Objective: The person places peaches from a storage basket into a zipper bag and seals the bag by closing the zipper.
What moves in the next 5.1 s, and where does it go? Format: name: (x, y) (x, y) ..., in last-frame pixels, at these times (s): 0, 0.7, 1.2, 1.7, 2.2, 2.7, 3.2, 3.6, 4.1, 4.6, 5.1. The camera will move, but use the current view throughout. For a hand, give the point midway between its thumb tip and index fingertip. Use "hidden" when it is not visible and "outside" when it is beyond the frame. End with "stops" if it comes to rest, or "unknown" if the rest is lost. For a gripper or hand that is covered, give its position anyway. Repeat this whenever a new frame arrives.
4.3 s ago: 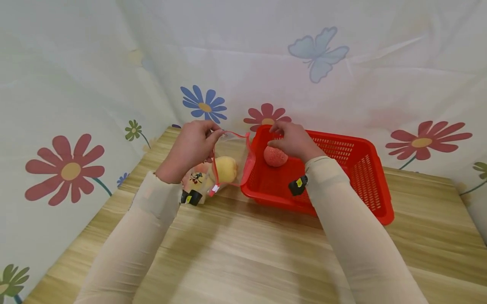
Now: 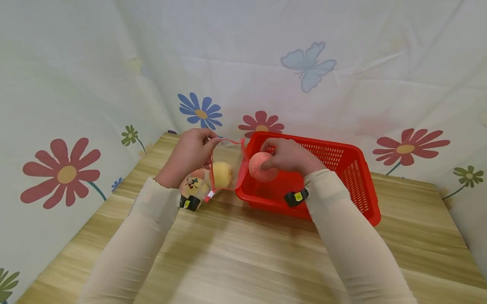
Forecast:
clear cartoon-print zipper bag with red seal: (212, 174) (211, 174) (210, 175) (211, 175) (210, 175) (212, 179) (203, 172) (202, 175) (202, 174) (199, 169) (197, 161)
pink and cream peach: (263, 167) (245, 168) (234, 170) (223, 180) (223, 180) (224, 185) (223, 193) (222, 194) (215, 195) (188, 170) (185, 153)
left hand: (218, 143) (218, 143) (218, 144) (217, 145) (217, 145) (221, 148) (213, 204) (219, 214) (204, 210) (164, 186) (143, 146)
right hand: (256, 163) (238, 162) (229, 163) (235, 150) (233, 146) (235, 144) (238, 146) (238, 147) (236, 144) (234, 131) (236, 120)

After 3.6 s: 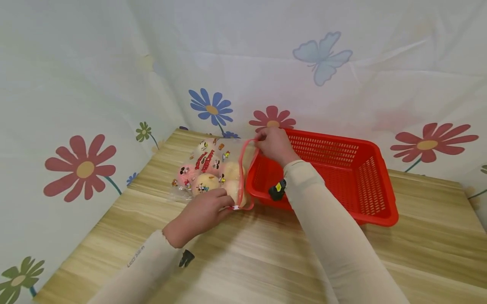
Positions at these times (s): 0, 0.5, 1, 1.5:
clear cartoon-print zipper bag with red seal: (212, 171) (212, 171) (210, 165) (208, 157)
pink and cream peach: (232, 191) (225, 191) (199, 166) (196, 150)
left hand: (230, 210) (214, 206) (175, 181) (155, 143)
right hand: (249, 143) (247, 140) (244, 127) (246, 116)

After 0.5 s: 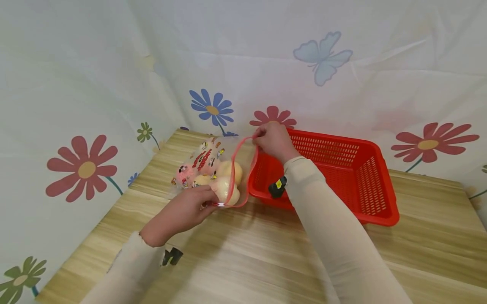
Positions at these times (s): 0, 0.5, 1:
clear cartoon-print zipper bag with red seal: (213, 171) (210, 165) (209, 157)
pink and cream peach: (226, 191) (200, 166) (197, 150)
left hand: (215, 206) (176, 181) (156, 143)
right hand: (247, 141) (245, 127) (247, 116)

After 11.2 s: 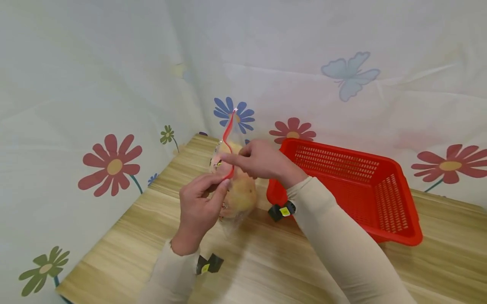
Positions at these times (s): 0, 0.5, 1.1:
left hand: (226, 181) (218, 160) (231, 118)
right hand: (230, 165) (233, 174) (231, 180)

